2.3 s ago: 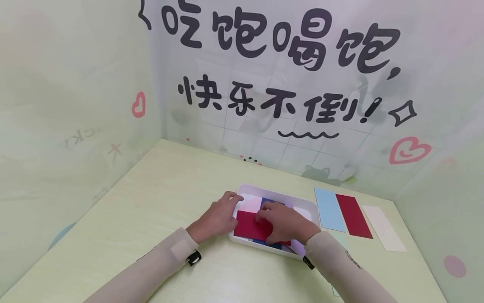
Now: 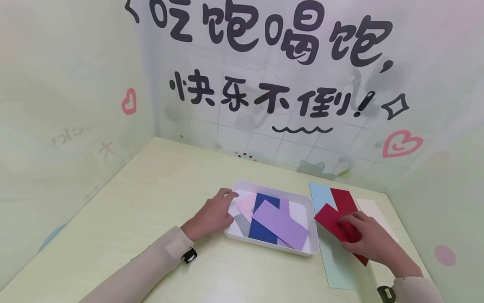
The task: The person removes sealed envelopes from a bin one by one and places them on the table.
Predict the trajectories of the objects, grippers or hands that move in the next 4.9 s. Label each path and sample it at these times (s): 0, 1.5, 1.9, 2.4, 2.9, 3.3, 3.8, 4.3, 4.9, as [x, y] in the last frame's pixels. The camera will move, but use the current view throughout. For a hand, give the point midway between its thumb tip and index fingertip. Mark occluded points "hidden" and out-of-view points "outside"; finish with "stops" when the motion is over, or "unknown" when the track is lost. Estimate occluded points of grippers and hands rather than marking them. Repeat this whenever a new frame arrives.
dark red envelope: [343, 232] [368, 261] stops
purple envelope: [281, 224] [281, 224] [281, 224] [277, 223] [277, 224] [276, 225] [276, 219] [285, 213] [331, 226]
right hand: [332, 233] [346, 240] [307, 218] [273, 214] [260, 224] [260, 225] [260, 220] [268, 213] [313, 219]

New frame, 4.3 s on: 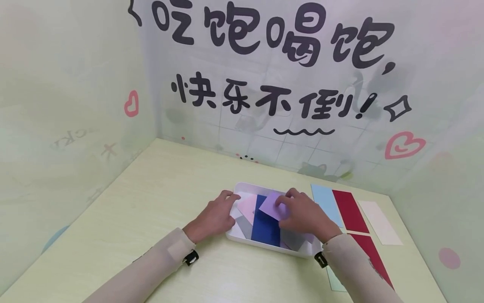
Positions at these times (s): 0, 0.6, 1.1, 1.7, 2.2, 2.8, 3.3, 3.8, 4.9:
purple envelope: [289, 216] [334, 227] [382, 251] [409, 274] [408, 277] stops
right hand: [270, 216] [315, 221] [361, 239] [388, 261] [388, 263] [388, 264] [388, 264] [382, 256] [301, 204]

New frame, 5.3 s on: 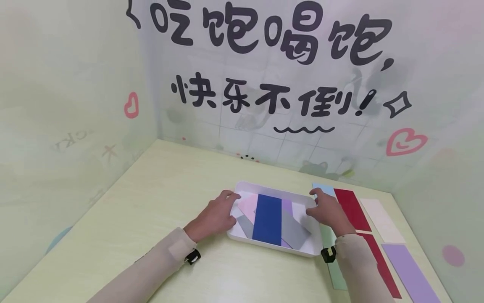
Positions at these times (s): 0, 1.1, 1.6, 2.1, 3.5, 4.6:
dark blue envelope: [268, 220] [269, 218] [268, 219] [268, 218] [214, 171] [169, 172]
left hand: [229, 205] [279, 218] [272, 220] [270, 222] [221, 168] [172, 171]

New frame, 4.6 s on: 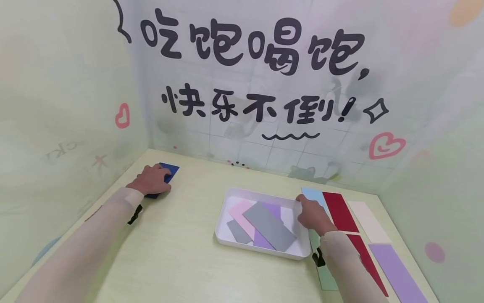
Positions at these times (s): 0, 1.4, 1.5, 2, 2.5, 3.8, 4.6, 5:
gray envelope: [269, 226] [269, 226] [269, 226] [268, 226] [269, 226] [250, 199] [200, 180] [188, 187]
left hand: [163, 179] [271, 217] [274, 219] [270, 236] [268, 238] [258, 203] [207, 173] [193, 175]

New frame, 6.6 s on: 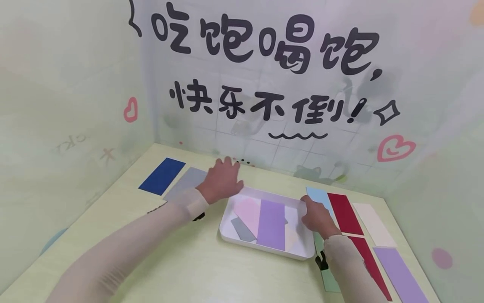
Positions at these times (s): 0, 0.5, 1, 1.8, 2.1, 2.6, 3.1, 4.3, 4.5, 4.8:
purple envelope: [271, 225] [271, 225] [272, 227] [272, 226] [271, 226] [266, 219] [241, 187] [214, 197] stops
left hand: [232, 174] [269, 193] [277, 224] [275, 229] [275, 226] [272, 217] [247, 187] [220, 193] [220, 192] [221, 189]

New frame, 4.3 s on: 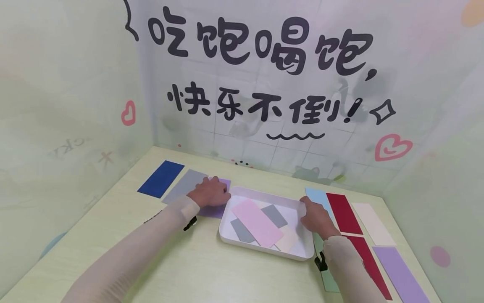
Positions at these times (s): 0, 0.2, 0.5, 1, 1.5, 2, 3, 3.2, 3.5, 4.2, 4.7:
pink envelope: [257, 223] [257, 223] [257, 223] [257, 223] [257, 222] [258, 221] [261, 220] [260, 219] [258, 214] [242, 201] [200, 192]
left hand: [219, 194] [219, 193] [220, 190] [241, 193] [257, 226] [254, 230] [258, 229] [259, 228] [259, 223] [241, 205] [200, 191]

